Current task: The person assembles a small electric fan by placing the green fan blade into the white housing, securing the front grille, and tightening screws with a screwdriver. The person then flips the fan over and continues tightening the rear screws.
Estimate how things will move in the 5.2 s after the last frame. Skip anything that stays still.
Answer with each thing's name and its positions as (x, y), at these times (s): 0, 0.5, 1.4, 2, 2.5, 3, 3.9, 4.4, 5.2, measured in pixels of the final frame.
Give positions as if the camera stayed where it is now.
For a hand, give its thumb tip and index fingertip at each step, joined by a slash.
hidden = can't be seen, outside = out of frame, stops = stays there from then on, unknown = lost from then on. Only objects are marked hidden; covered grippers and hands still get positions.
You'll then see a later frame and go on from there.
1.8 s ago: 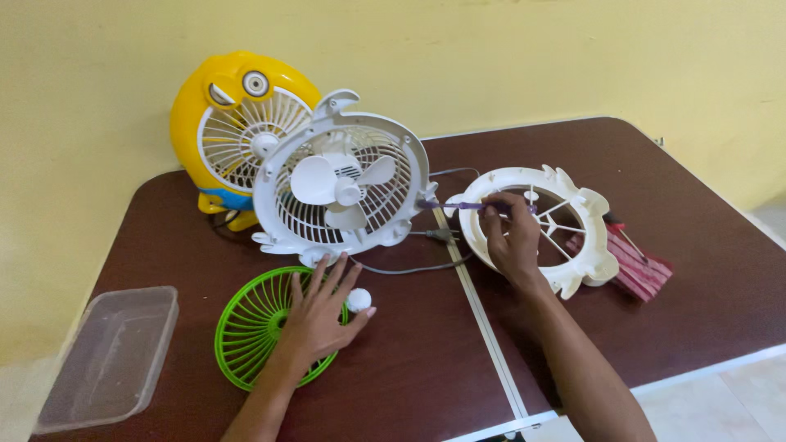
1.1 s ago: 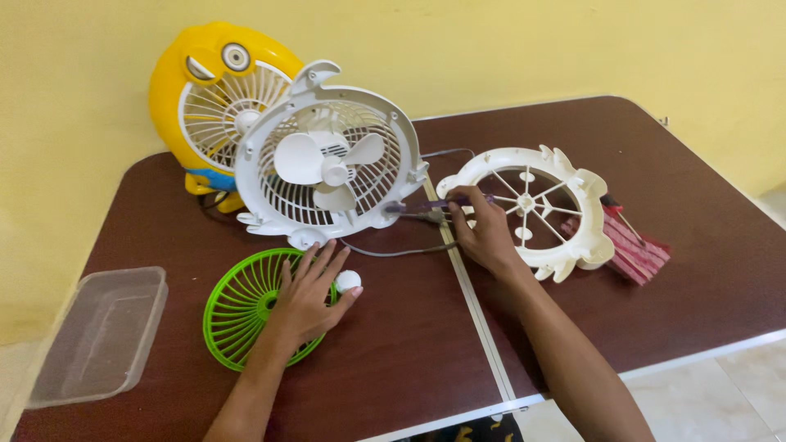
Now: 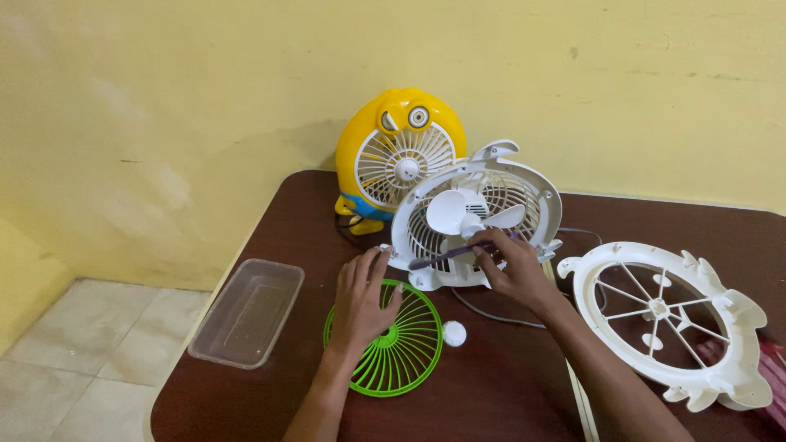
purple toothbrush: (461, 250) (469, 249) (478, 260) (523, 343) (527, 364) outside outside outside outside
white duck-shaped front fan housing: (660, 317) (660, 317) (660, 317) (660, 317) (660, 317) (660, 317) (660, 317) (679, 324) (741, 352)
left hand: (399, 286)/(387, 248) (402, 291)/(389, 248) (402, 296)/(388, 244) (457, 340)/(458, 287) (478, 358)/(486, 302) (576, 391)/(590, 330) (642, 387)/(685, 368) (638, 356)/(696, 361) (731, 324)/(770, 283)
right hand: (474, 251)/(473, 240) (490, 252)/(490, 241) (497, 262)/(496, 250) (566, 341)/(566, 332) (582, 362)/(582, 368) outside outside outside outside

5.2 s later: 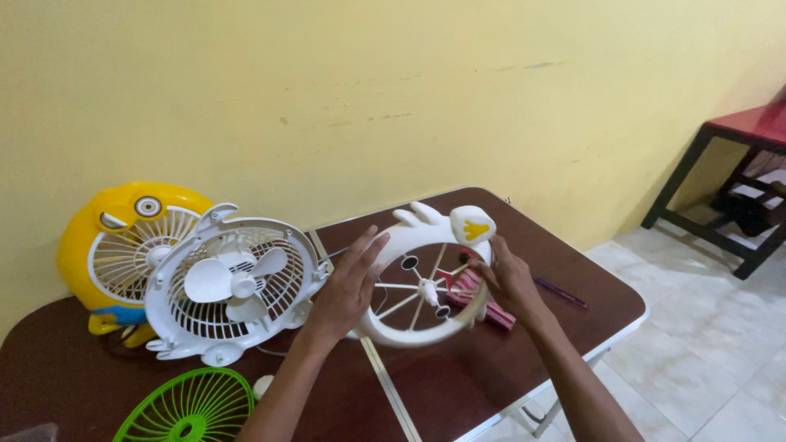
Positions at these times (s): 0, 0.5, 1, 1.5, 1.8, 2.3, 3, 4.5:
white duck-shaped front fan housing: (424, 282) (415, 326) (405, 343) (400, 347) (391, 342) (402, 343) stops
green round fan grille: (187, 415) (187, 415) (187, 415) (187, 415) (187, 415) (187, 415) (150, 419) (408, 333)
left hand: (380, 270)/(385, 236) (370, 294)/(379, 264) (360, 307)/(367, 282) (351, 309)/(351, 284) (265, 355)/(265, 329) outside outside (383, 359)/(349, 300)
right hand: (472, 264)/(484, 237) (448, 286)/(456, 278) (435, 296)/(441, 296) (428, 303)/(435, 293) (391, 293)/(399, 271) (238, 396)/(222, 358) (237, 395)/(214, 349) (431, 300)/(433, 283)

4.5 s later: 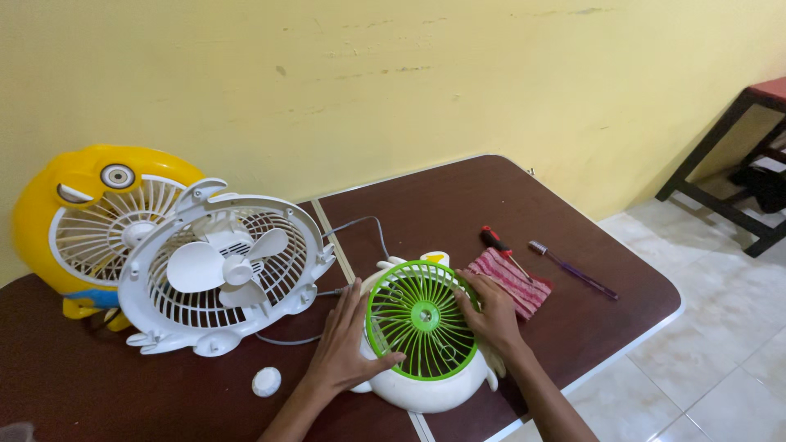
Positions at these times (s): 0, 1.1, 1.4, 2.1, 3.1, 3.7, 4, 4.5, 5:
small white round cap: (267, 382) (267, 382) (267, 382) (267, 382) (281, 354) (424, 318) (423, 323) (432, 323) (434, 326)
left hand: (401, 360)/(362, 289) (398, 354)/(373, 291) (397, 351)/(375, 292) (393, 351)/(373, 295) (275, 371)/(268, 341) (423, 328)/(421, 301) (422, 331)/(420, 303) (425, 351)/(416, 300) (427, 351)/(416, 299)
right hand: (456, 293)/(458, 272) (447, 293)/(453, 270) (444, 297)/(448, 280) (440, 306)/(444, 287) (443, 303)/(448, 284) (450, 301)/(455, 286) (448, 301)/(453, 286) (439, 310)/(439, 286) (426, 330)/(444, 309)

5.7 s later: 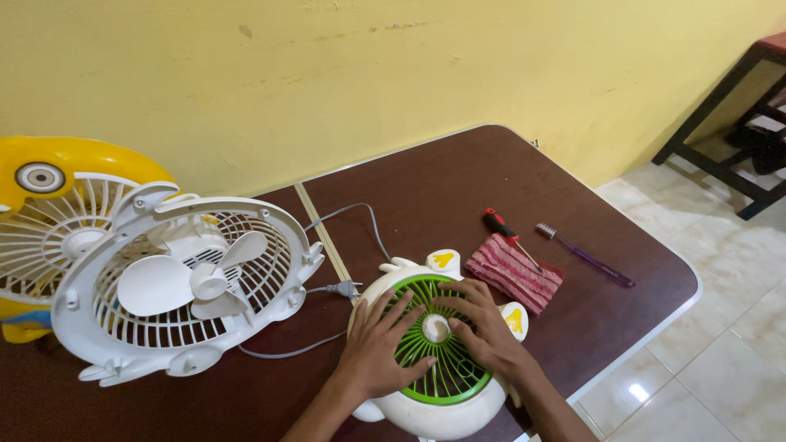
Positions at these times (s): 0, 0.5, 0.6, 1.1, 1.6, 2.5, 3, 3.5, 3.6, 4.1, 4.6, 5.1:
green round fan grille: (436, 338) (436, 338) (436, 338) (437, 338) (436, 337) (437, 338) (435, 338) (437, 338) (436, 339) (435, 342) (437, 346) (441, 355)
left hand: (429, 364)/(419, 305) (429, 363)/(420, 305) (430, 364)/(420, 305) (430, 363)/(416, 301) (429, 361)/(412, 299) (429, 362)/(412, 301) (428, 362)/(411, 302) (429, 364)/(412, 302) (429, 363)/(413, 303) (427, 365)/(411, 304) (420, 354)/(397, 306) outside/(356, 360)
right hand: (450, 323)/(440, 305) (442, 345)/(433, 315) (436, 343)/(436, 313) (434, 345)/(435, 314) (429, 346)/(433, 315) (436, 343)/(430, 316) (435, 345)/(429, 317) (432, 345)/(433, 317) (430, 346)/(436, 319) (430, 349)/(432, 323) (435, 338)/(443, 305) (434, 290)/(441, 260)

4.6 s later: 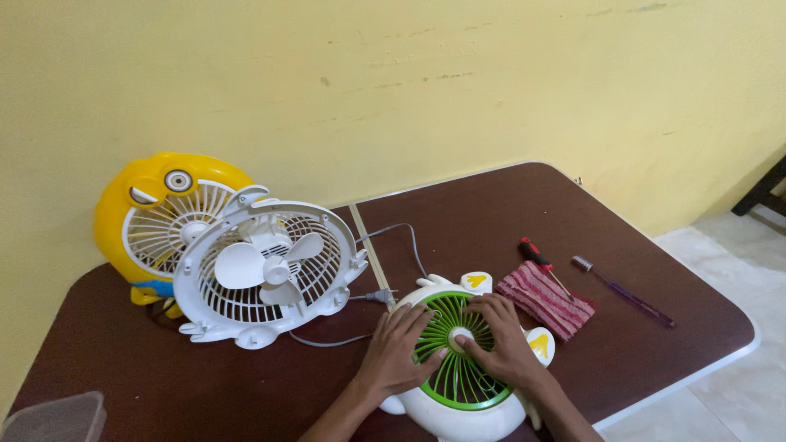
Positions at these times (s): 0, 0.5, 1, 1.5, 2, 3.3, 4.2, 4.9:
white duck-shaped front fan housing: (459, 361) (460, 366) (440, 362) (421, 363) (356, 350) (256, 276) (262, 281) (261, 282)
green round fan grille: (461, 349) (463, 355) (444, 354) (430, 359) (369, 349) (260, 287) (266, 292) (266, 292)
small white round cap: (461, 338) (463, 345) (444, 344) (437, 351) (381, 351) (265, 296) (272, 300) (271, 301)
left hand: (444, 353)/(427, 312) (409, 428)/(387, 351) (373, 415)/(367, 367) (333, 383)/(335, 341) (254, 360)/(221, 303) (189, 316)/(124, 282) (202, 321)/(140, 284) (199, 320)/(140, 284)
right hand: (459, 340)/(467, 312) (460, 298)/(469, 273) (411, 297)/(429, 276) (432, 271)/(437, 280) (422, 244)/(415, 253) (325, 282)/(353, 228) (329, 282)/(356, 238) (329, 285)/(353, 238)

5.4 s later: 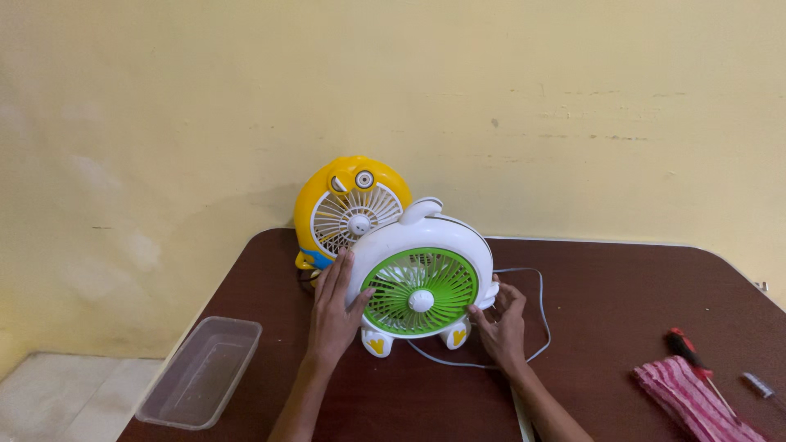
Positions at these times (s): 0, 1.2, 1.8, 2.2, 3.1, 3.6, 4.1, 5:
left hand: (373, 291)/(348, 252) (373, 291)/(349, 255) (374, 292)/(352, 258) (357, 286)/(350, 256) (360, 287)/(350, 257) (367, 287)/(352, 252) (363, 286)/(354, 254) (359, 307)/(344, 268)
right hand: (471, 307)/(500, 286) (472, 304)/(494, 291) (477, 300)/(497, 293) (477, 301)/(498, 292) (478, 301)/(498, 291) (479, 299)/(495, 285) (498, 292)/(491, 287) (496, 301)/(502, 281)

